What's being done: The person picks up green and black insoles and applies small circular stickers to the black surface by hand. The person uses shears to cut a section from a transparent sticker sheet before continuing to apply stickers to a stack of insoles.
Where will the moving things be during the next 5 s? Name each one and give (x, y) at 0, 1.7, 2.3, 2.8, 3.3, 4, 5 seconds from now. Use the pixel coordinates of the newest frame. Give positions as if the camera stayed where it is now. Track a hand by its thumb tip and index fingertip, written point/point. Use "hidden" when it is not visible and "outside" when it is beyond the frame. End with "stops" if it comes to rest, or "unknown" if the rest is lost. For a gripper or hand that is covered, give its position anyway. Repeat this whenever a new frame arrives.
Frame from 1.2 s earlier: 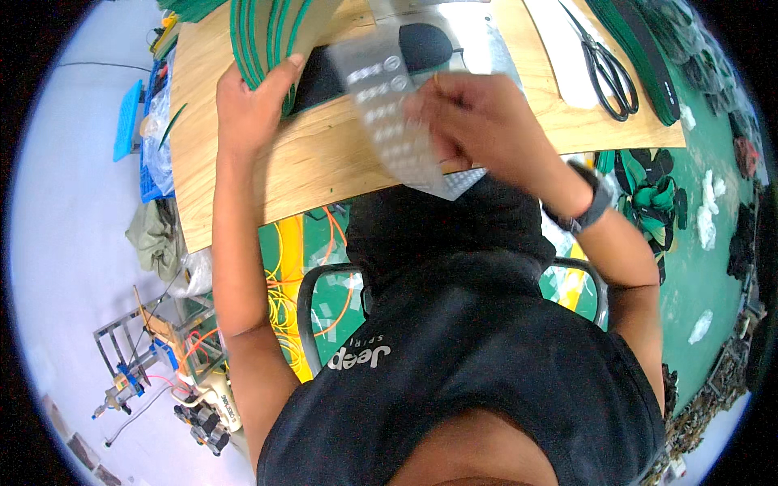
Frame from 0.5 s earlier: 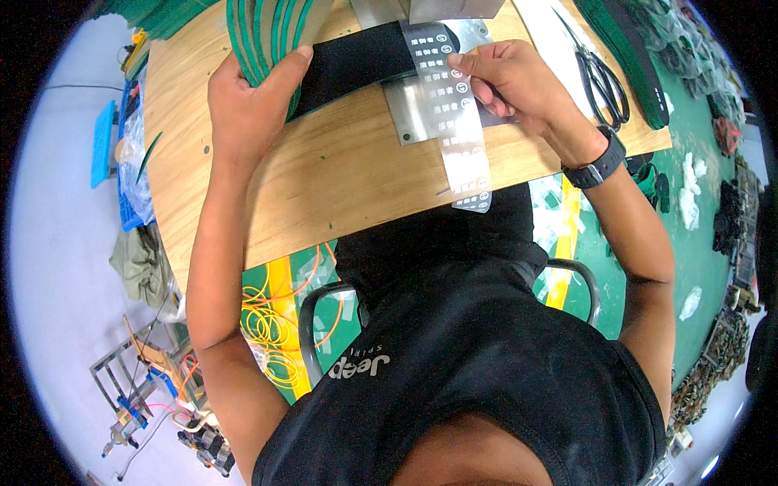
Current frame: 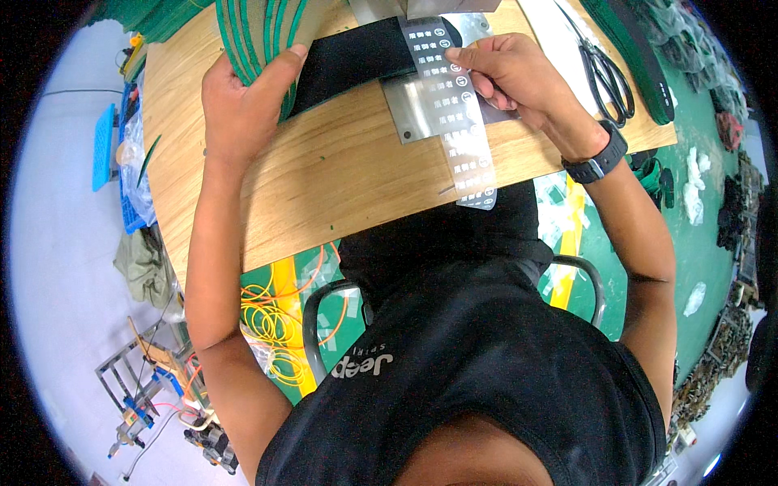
transparent sticker strip: (452, 109) (481, 114) (470, 102) (454, 108) (448, 111) (447, 104) (446, 115)
green and black insole stack: (301, 61) (339, 58) (321, 55) (281, 73) (292, 73) (295, 70) (330, 62)
left hand: (299, 49)/(291, 53) (346, 73)/(323, 19) (309, 56)/(291, 39) (261, 46)/(254, 41) (277, 47)/(268, 49) (292, 52)/(276, 50) (351, 86)/(316, 15)
right hand: (451, 57)/(468, 79) (505, 69)/(505, 90) (525, 62)/(517, 79) (469, 78)/(484, 101) (449, 60)/(464, 86) (450, 64)/(458, 83) (455, 68)/(469, 93)

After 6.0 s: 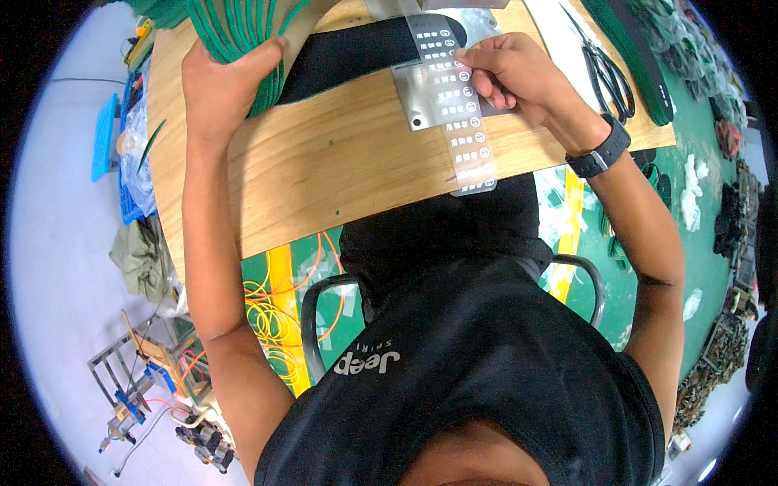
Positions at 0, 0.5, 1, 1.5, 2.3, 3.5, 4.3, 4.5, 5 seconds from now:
transparent sticker strip: (455, 100) (453, 102) (462, 107) (557, 61) (557, 79) stops
green and black insole stack: (292, 61) (297, 60) (309, 48) (291, 113) (288, 106) (237, 165) (263, 102) (252, 107) (260, 162)
green and black insole stack: (635, 58) (635, 58) (635, 58) (635, 58) (616, 51) (210, 152) (276, 169) (265, 170) (285, 218)
yellow rubber band: hidden hidden hidden hidden hidden hidden hidden (241, 67) (226, 110)
left hand: (278, 37)/(263, 35) (286, 45)/(271, 39) (301, 45)/(283, 29) (298, 145)/(259, 78) (257, 154)/(229, 72) (181, 184)/(136, 151) (153, 226)/(162, 140) (189, 227)/(168, 135) (152, 200)/(166, 158)
right hand: (458, 52)/(473, 78) (457, 52)/(475, 80) (464, 60)/(476, 84) outside (620, 46)/(623, 47) (268, 161)/(258, 96) (301, 154)/(243, 55) (296, 160)/(233, 62) (316, 216)/(224, 143)

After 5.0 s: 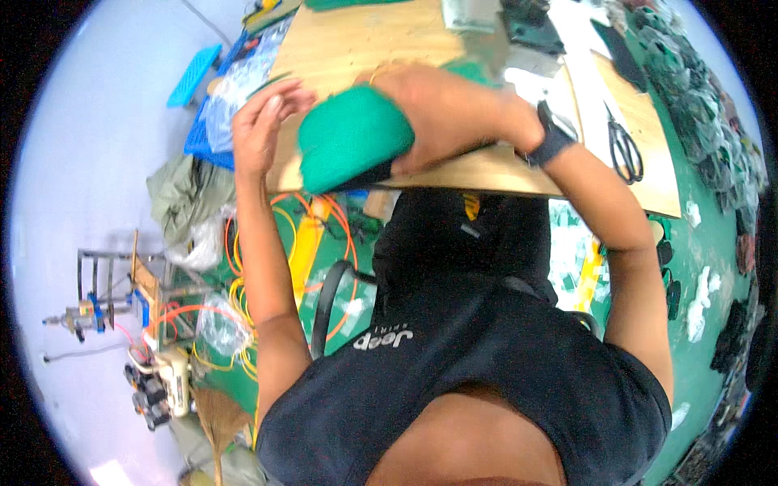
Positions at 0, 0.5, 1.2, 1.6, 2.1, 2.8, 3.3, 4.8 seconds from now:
green and black insole stack: (383, 112) (417, 266) (539, 129) (661, 126) (658, 149) (710, 244) hidden hidden
green and black insole stack: (387, 148) (454, 323) (609, 159) (631, 145) (672, 161) (719, 230) hidden hidden
green insole stack with black top: hidden hidden hidden hidden hidden outside outside (380, 110)
green insole stack with tan top: hidden hidden hidden hidden hidden outside outside (328, 129)
yellow rubber band: (379, 70) (462, 192) (593, 200) (642, 207) (662, 152) hidden hidden hidden
left hand: (286, 101)/(305, 85) (451, 179)/(478, 171) (474, 62)/(479, 59) (587, 252)/(610, 242) (630, 214)/(618, 87) outside outside (352, 121)/(333, 76)
right hand: (401, 163)/(364, 90) (510, 331)/(421, 215) (592, 210)/(629, 102) (642, 153)/(666, 114) (699, 168)/(695, 133) (745, 233)/(751, 259) (685, 191)/(688, 183) (364, 150)/(378, 64)

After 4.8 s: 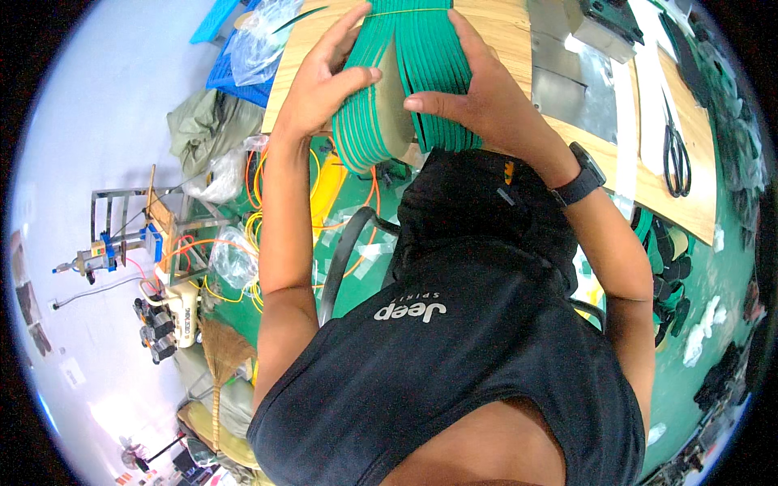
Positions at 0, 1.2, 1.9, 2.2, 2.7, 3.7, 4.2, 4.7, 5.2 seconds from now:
green insole stack with black top: (435, 55) (462, 44) (505, 44) (481, 74) (479, 83) (499, 88) (536, 98) (530, 89) (533, 85)
green insole stack with tan top: (371, 67) (377, 52) outside stops
yellow rubber band: (407, 11) (423, 2) hidden hidden hidden hidden hidden hidden hidden
left hand: (400, 62)/(382, 10) (403, 29)/outside (452, 111)/(469, 29) (406, 106)/(411, 6) (430, 96)/(418, 34) (411, 74)/(402, 24) (444, 36)/(446, 18) (436, 93)/(440, 22) (437, 90)/(435, 1)
right hand: (412, 97)/(438, 3) (451, 60)/(454, 8) (477, 129)/(503, 62) (495, 125)/(481, 53) (537, 124)/(547, 53) (564, 132)/(567, 86) (622, 117)/(603, 88) (589, 160)/(609, 109) (591, 146)/(615, 101)

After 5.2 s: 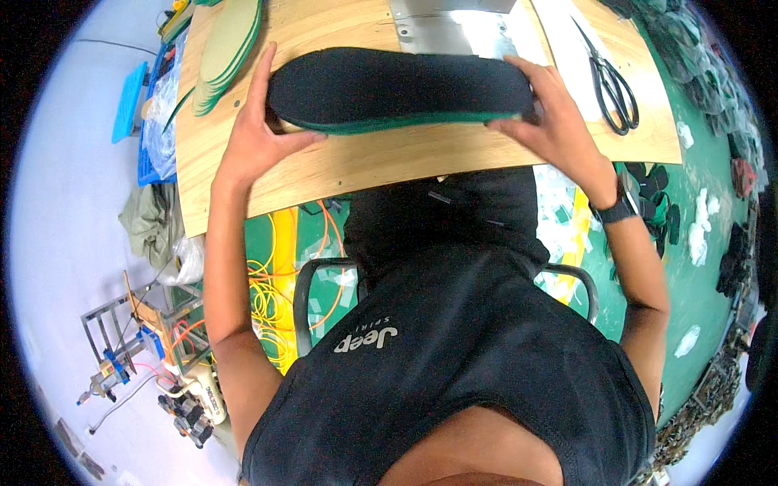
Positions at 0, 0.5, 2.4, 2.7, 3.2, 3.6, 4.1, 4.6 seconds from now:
transparent sticker strip: hidden hidden (524, 147) (503, 103) (405, 83) (419, 85) (474, 88) (483, 92)
green insole stack with black top: (401, 90) (389, 43) (425, 53) (425, 53) (425, 53) (425, 53) (394, 22) (390, 18)
left hand: (316, 133)/(275, 43) (315, 82)/(273, 20) (507, 62)/(545, 91) (502, 95)/(503, 82) (375, 6)/(376, 8) (381, 38)/(381, 24) (413, 24)/outside (423, 40)/outside
right hand: (501, 120)/(511, 58) (492, 57)/(497, 15) (563, 202)/(551, 191) (508, 190)/(518, 150) (428, 88)/(424, 117) (420, 51)/(409, 72) (474, 42)/(464, 52) (482, 34)/(471, 46)

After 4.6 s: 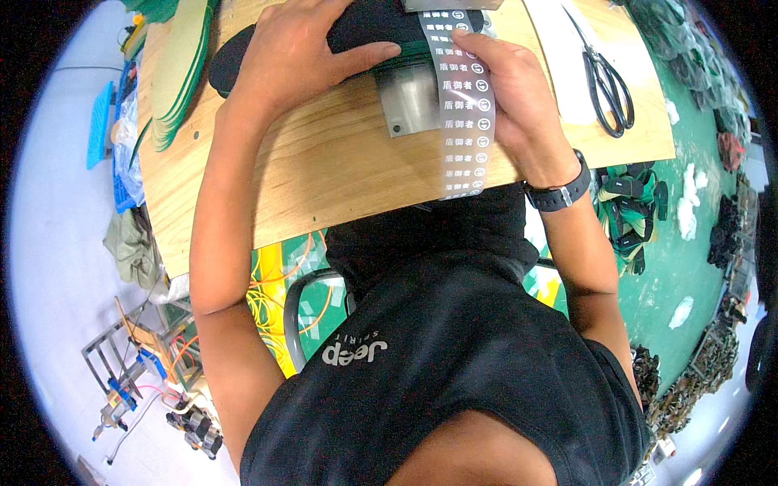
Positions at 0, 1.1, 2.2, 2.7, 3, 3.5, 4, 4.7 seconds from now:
transparent sticker strip: (464, 97) (483, 106) (506, 107) (501, 103) (473, 96) (463, 99) (458, 106) (496, 102)
left hand: (393, 47)/outside (355, 40)/(345, 10) (314, 24)/(316, 21) (320, 23)/(315, 24) (314, 27)/(315, 20) (311, 27)/(311, 20) (325, 32)/(328, 2) (358, 45)/(341, 15)
right hand: (463, 34)/(450, 49) (488, 59)/(475, 71) (510, 79)/(497, 87) (519, 40)/(504, 47) (475, 41)/(462, 54) (460, 43)/(453, 58) (453, 39)/(446, 59) (506, 48)/(488, 52)

